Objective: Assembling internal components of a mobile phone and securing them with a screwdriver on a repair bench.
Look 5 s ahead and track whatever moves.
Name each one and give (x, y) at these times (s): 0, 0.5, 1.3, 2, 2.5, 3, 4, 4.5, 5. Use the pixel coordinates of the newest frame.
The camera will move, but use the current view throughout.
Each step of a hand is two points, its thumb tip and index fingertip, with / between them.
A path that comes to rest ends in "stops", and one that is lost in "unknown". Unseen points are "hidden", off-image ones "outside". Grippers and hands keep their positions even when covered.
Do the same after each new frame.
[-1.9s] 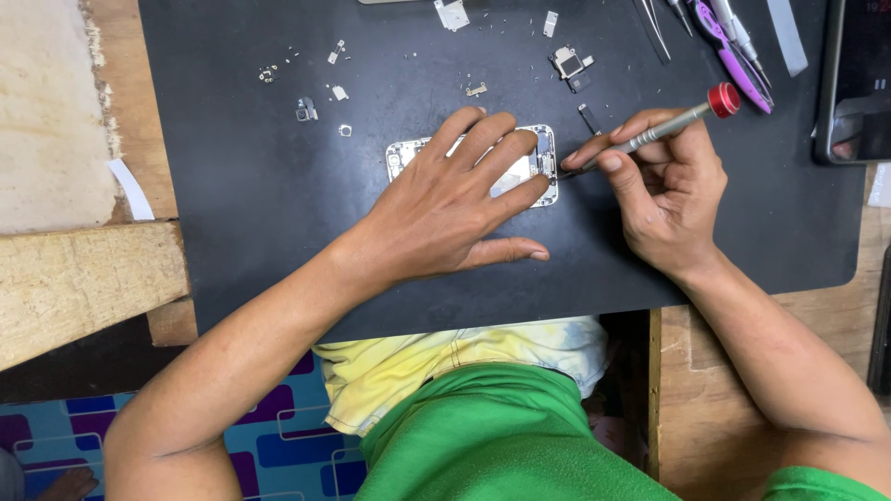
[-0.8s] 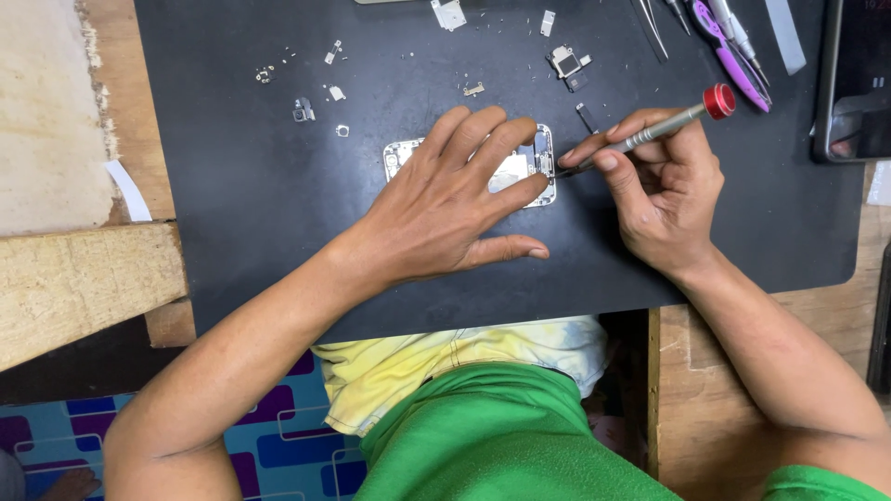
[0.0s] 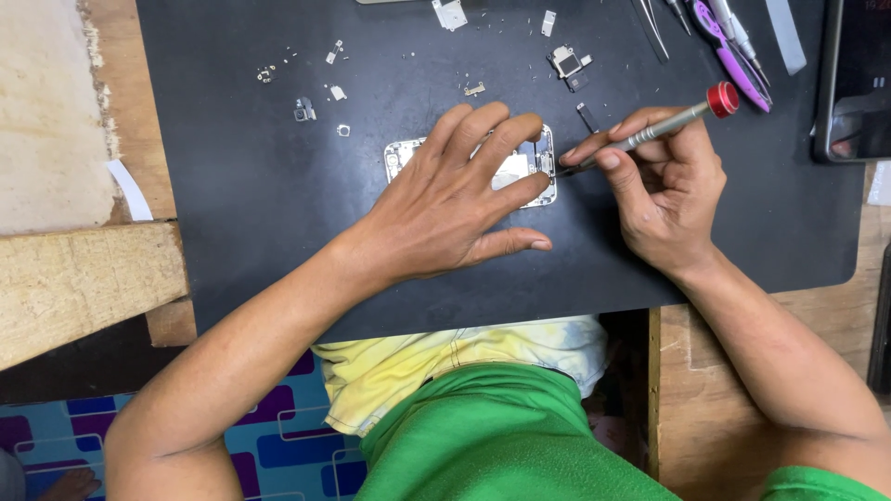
silver screwdriver with red cap: (653, 132) (648, 132) (655, 130) (804, 34) (785, 35) (796, 34) (790, 37) (797, 38) (657, 139)
left hand: (552, 242)/(532, 180) (552, 244)/(532, 178) (551, 244)/(536, 179) (539, 226)/(534, 179) (540, 226)/(534, 179) (541, 228)/(534, 178) stops
right hand: (606, 146)/(622, 137) (602, 148)/(619, 139) (607, 145)/(625, 134) (763, 27)/outside (743, 33)/outside (755, 26)/outside (759, 32)/outside (747, 41)/outside (606, 152)/(730, 96)

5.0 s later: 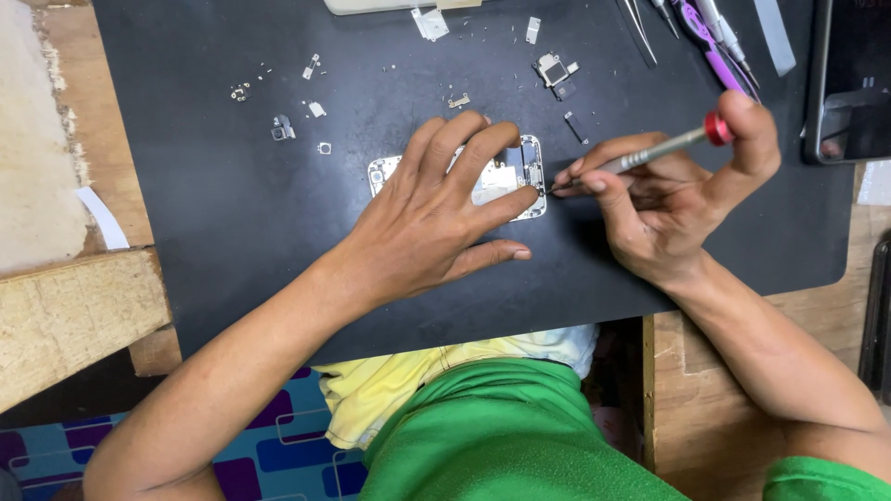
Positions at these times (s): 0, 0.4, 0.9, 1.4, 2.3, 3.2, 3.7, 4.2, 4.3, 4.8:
silver screwdriver with red cap: (646, 156) (637, 161) (633, 163) (608, 181) (588, 191) (590, 190) (718, 157) (718, 93) (713, 106) (670, 146)
left hand: (533, 249)/(522, 193) (535, 251)/(525, 191) (535, 251)/(524, 192) (533, 251)/(525, 191) (532, 251)/(524, 190) (535, 253)/(530, 189) (537, 260)/(522, 196) (538, 269)/(532, 190) (540, 270)/(526, 194) (539, 278)/(537, 202)
right hand: (595, 167)/(720, 117) (589, 175)/(700, 129) (586, 174)/(696, 129) (571, 204)/(668, 154) (560, 201)/(629, 172) (560, 199)/(628, 170) (649, 156)/(650, 142) (672, 89)/(839, 37) (660, 100)/(827, 43) (618, 144)/(751, 87)

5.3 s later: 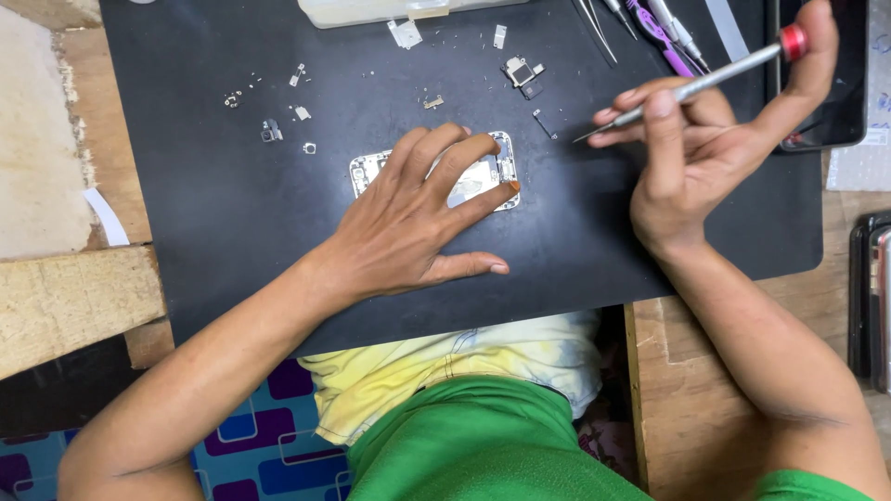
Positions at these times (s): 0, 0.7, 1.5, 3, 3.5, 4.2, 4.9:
silver screwdriver with red cap: (693, 88) (740, 7) hidden (685, 28) stops
thin black metal bracket strip: (544, 124) (544, 124) (544, 124) (541, 127) (528, 157) (501, 189) (499, 200)
left hand: (510, 270)/(510, 185) (509, 269)/(506, 178) (484, 228)/(457, 136) (480, 222)/(446, 157) (495, 218)/(459, 154) (494, 196)/(476, 179) (489, 199)/(474, 191)
right hand: (650, 90)/(800, 33) (731, 34)/(788, 8) (716, 42)/(702, 4) (547, 137)/(539, 112) (538, 155)/(546, 152) (516, 181)/(525, 177) (492, 219)/(501, 209)

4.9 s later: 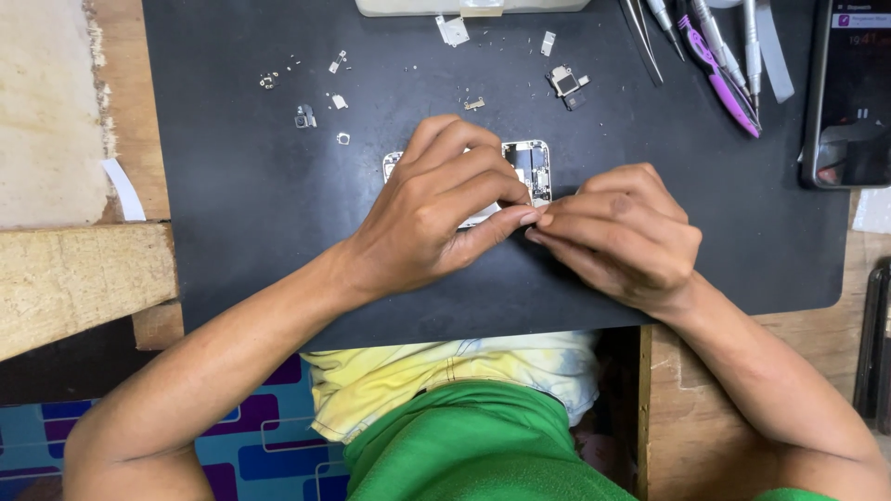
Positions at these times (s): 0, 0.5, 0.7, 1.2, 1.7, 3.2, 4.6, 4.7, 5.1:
thin black metal bracket strip: (540, 210) (540, 200) (533, 193) stops
left hand: (536, 209)/(520, 199) (527, 199)/(506, 189) (518, 191)/(502, 183) (513, 192)/(503, 188) (515, 197)/(514, 189) (515, 201)/(515, 194) stops
right hand: (530, 228)/(543, 219) (547, 213)/(550, 210) (541, 204)/(544, 203) (537, 206)/(536, 203) (535, 209)/(532, 203) (532, 194)/(529, 178) (536, 209)/(535, 204) stops

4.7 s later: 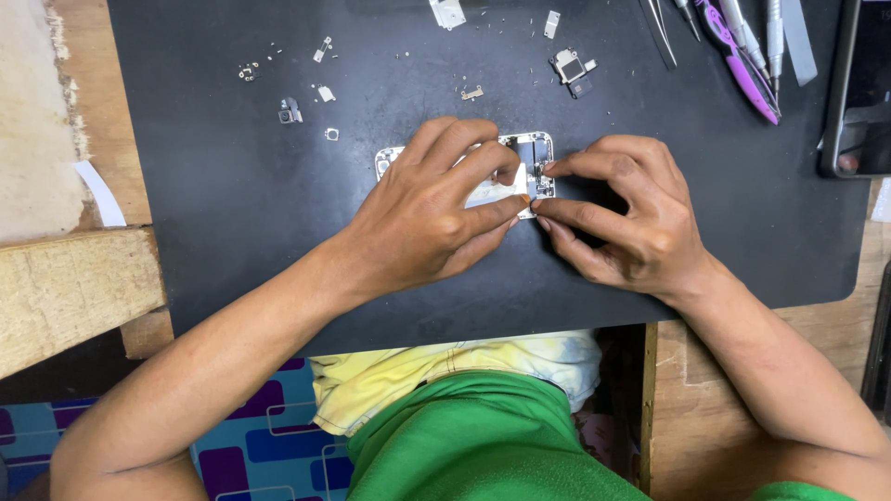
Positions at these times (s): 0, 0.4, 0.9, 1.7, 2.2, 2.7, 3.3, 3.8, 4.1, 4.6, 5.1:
silver screwdriver with red cap: (774, 39) (774, 39) (774, 39) (774, 39) (774, 39) (792, 33) (811, 26) (703, 62) (707, 61) (713, 51) (721, 43)
left hand: (516, 205)/(524, 196) (519, 205)/(524, 196) (519, 205)/(529, 193) (526, 221)/(529, 191) (531, 229)/(534, 191) (524, 226)/(534, 196) (517, 240)/(535, 194) (513, 230)/(534, 189) (511, 220)/(533, 188) stops
right hand: (540, 207)/(538, 202) (541, 207)/(538, 201) (548, 206)/(542, 199) (546, 210)/(546, 210) (548, 211)/(547, 210) (792, 36)/(788, 35) (795, 23)/(827, 17) (699, 54)/(763, 54) (710, 50)/(788, 26) (699, 48)/(808, 7) (701, 45)/(812, 5)

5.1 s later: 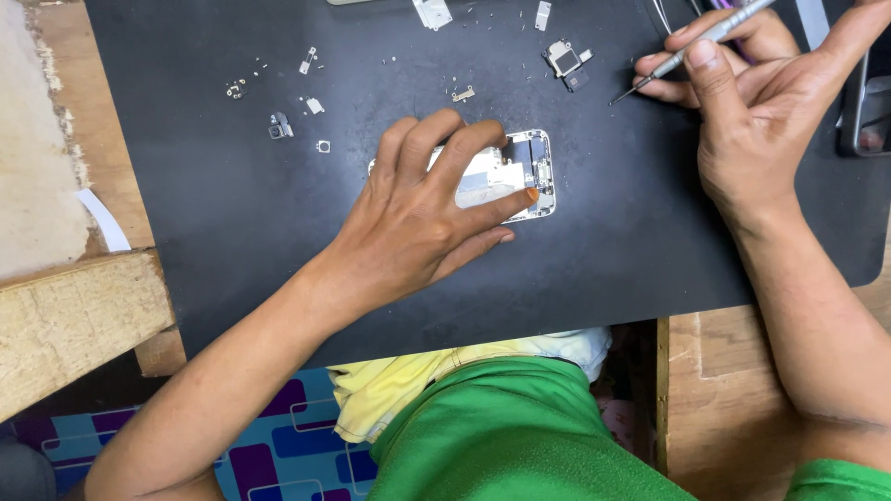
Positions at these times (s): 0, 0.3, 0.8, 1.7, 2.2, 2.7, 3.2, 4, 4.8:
silver screwdriver with red cap: (717, 31) (718, 30) (747, 54) (606, 150) (610, 153) (610, 154) (611, 154) (626, 155) (590, 180)
left hand: (509, 222)/(531, 188) (507, 223)/(528, 189) (517, 223)/(523, 193) (521, 211)/(541, 179) (514, 204)/(535, 182) (516, 205)/(533, 183) (522, 215)/(526, 185) (520, 222)/(524, 195) (517, 224)/(522, 195)
right hand: (699, 29)/outside (706, 27)/outside (702, 58)/(743, 67) (578, 168)/(674, 98) (580, 169)/(678, 109) (579, 171)/(678, 110) (583, 169)/(684, 109) (584, 160)/(711, 115) (567, 186)/(672, 160)

